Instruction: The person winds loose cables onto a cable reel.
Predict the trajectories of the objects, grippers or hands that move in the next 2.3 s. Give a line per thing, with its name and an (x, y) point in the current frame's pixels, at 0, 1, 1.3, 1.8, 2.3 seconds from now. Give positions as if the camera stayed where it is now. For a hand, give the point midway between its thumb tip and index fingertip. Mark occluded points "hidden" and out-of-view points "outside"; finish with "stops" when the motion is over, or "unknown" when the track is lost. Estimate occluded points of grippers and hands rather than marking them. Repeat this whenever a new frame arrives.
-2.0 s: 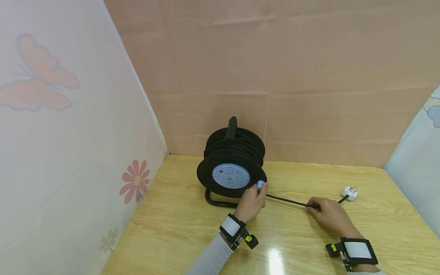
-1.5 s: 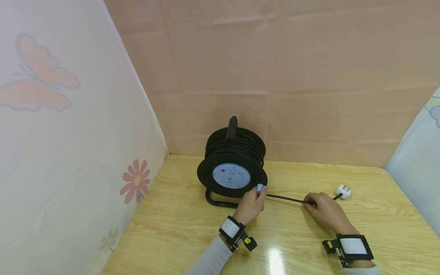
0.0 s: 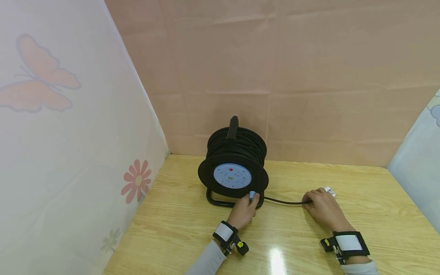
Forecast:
black cable with white plug: (300, 203) (297, 195) (295, 196) (291, 196) (288, 197)
left hand: (261, 202) (253, 204) (247, 206) (239, 206) (233, 205)
right hand: (309, 206) (307, 201) (306, 202) (302, 202) (297, 204)

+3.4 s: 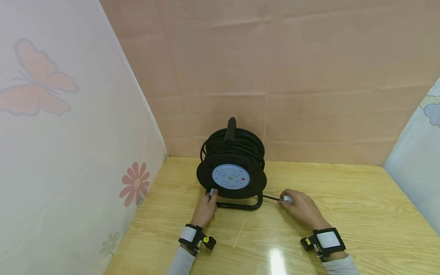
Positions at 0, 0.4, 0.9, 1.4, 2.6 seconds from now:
black cable with white plug: (280, 199) (278, 200) (275, 199) (270, 196) (259, 196)
left hand: (219, 199) (215, 197) (212, 194) (208, 190) (206, 180)
right hand: (284, 204) (281, 202) (277, 201) (271, 199) (255, 197)

